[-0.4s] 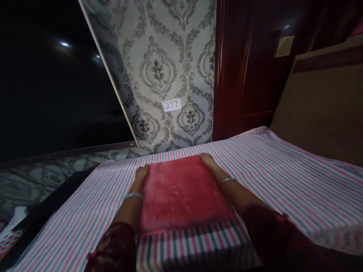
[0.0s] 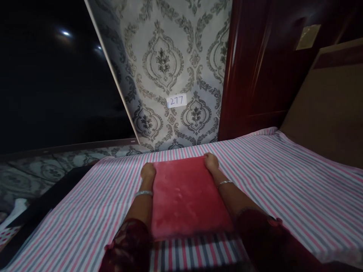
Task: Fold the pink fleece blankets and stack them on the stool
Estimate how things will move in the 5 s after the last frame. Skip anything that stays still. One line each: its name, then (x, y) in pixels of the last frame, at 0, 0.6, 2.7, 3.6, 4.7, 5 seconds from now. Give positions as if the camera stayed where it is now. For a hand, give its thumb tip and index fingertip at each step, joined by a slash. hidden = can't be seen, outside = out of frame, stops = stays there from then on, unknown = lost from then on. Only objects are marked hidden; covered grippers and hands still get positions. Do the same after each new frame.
left hand: (152, 162)/(149, 164) (147, 164)/(148, 168) (145, 185)/(145, 186) (138, 220)/(138, 219) (134, 236)/(136, 232) (131, 238)/(132, 232)
right hand: (206, 156)/(204, 155) (210, 156)/(207, 155) (218, 170)/(216, 173) (234, 204)/(231, 204) (242, 225)/(237, 221) (244, 222)/(240, 218)

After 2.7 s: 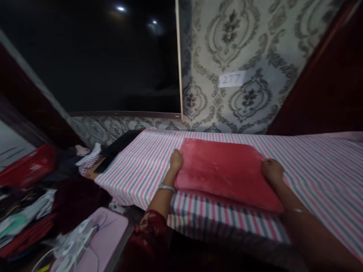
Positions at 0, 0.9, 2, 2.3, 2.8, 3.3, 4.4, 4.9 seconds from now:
folded pink fleece blanket: (224, 171) (222, 168) (225, 168) (225, 169) (218, 167) (221, 167) (217, 165) (221, 165)
left hand: (183, 152)/(182, 152) (181, 171)/(179, 172) (176, 181)/(177, 179) (173, 182)/(173, 179) (180, 180)/(175, 172) (229, 197)/(240, 182) (214, 155)/(215, 153) (229, 166)/(223, 163)
right hand: (261, 158)/(257, 161) (278, 189)/(271, 190) (283, 209)/(275, 206) (286, 208)/(279, 205) (280, 205)/(275, 203) (278, 205)/(275, 188) (250, 156)/(246, 149) unknown

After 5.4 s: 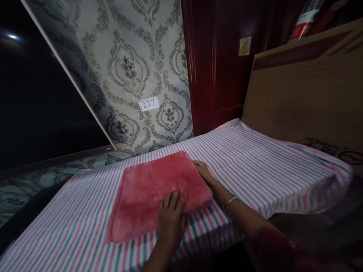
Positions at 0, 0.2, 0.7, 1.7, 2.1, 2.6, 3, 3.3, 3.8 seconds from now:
folded pink fleece blanket: (158, 193) (157, 192) (165, 192) (163, 193) (161, 193) (162, 192) (163, 194) (163, 195) (174, 193)
left hand: (177, 212)/(185, 194) (182, 216)/(189, 197) (128, 227)/(128, 214) (117, 239)/(119, 235) (127, 243)/(114, 223) (118, 241)/(123, 223) (119, 245)/(115, 223) (119, 242)/(118, 222) (112, 249)/(119, 236)
right hand: (191, 162)/(186, 165) (192, 165)/(188, 165) (193, 183)/(192, 167) (202, 195)/(203, 178) (205, 211)/(199, 190) (213, 201)/(198, 187) (213, 202)/(200, 188) (212, 199)/(199, 183) (222, 195)/(211, 184)

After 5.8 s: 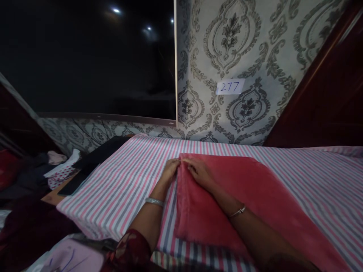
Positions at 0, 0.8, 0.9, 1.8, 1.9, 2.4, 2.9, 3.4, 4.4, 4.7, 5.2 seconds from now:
folded pink fleece blanket: (238, 199) (238, 198) (238, 198) (238, 200) (238, 201) (237, 199) (237, 199) (238, 201) (226, 194) (226, 194) (228, 198)
left hand: (183, 161)/(181, 165) (184, 165)/(179, 168) (184, 164)/(179, 168) (182, 166)/(184, 167) (182, 172)/(187, 173) (184, 187)/(188, 187) (175, 209)/(189, 215) (172, 220)/(181, 225) (200, 222)/(199, 198) (198, 220)/(199, 198) (258, 255)/(274, 227)
right hand: (189, 166)/(182, 163) (189, 166)/(186, 165) (189, 167)/(185, 166) (190, 165)/(188, 165) (191, 165)/(189, 164) (190, 165)/(188, 165) (187, 177)/(178, 169) (188, 189)/(181, 174) (283, 219)/(272, 198) (289, 219)/(278, 198) (304, 225)/(297, 204)

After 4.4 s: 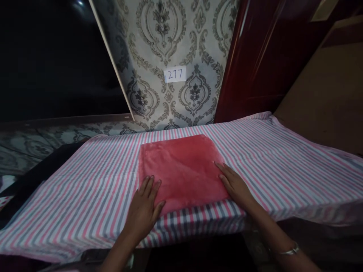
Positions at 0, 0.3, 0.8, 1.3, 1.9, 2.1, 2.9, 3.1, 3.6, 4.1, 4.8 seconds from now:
folded pink fleece blanket: (180, 171) (180, 171) (179, 173) (179, 174) (182, 153) (185, 143) (205, 145) (207, 162) (202, 172) (196, 146) (182, 160)
left hand: (162, 200)/(160, 182) (160, 199)/(160, 181) (201, 205)/(208, 182) (216, 176)/(220, 163) (196, 116)/(192, 108) (193, 103)/(187, 95) (133, 107)/(126, 106) (130, 140)/(129, 141) (129, 167)/(124, 150) (135, 130)/(125, 120) (138, 176)/(139, 172)
right hand: (219, 175)/(214, 163) (221, 174)/(217, 162) (227, 174)/(227, 161) (237, 167)/(235, 157) (176, 184)/(200, 160) (168, 174)/(199, 153) (264, 121)/(230, 104) (261, 136)/(223, 126) (266, 145)/(223, 135) (245, 116)/(219, 107) (220, 164)/(204, 157)

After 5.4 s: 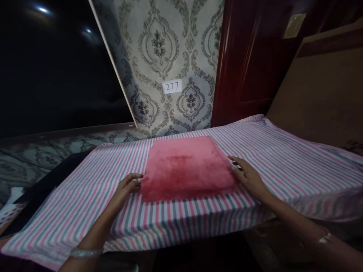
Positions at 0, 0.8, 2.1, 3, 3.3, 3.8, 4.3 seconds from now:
folded pink fleece blanket: (186, 168) (181, 163) (180, 167) stops
left hand: (140, 181)/(142, 179) (153, 158)/(146, 147) (146, 189)/(142, 190) (145, 200)/(139, 204) (146, 197)/(143, 201) (138, 199)/(134, 204) (137, 198)/(134, 195)
right hand: (230, 168)/(225, 159) (211, 149)/(211, 139) (225, 177)/(224, 172) (224, 186)/(229, 187) (220, 184)/(221, 180) (228, 182)/(232, 185) (230, 180)/(229, 173)

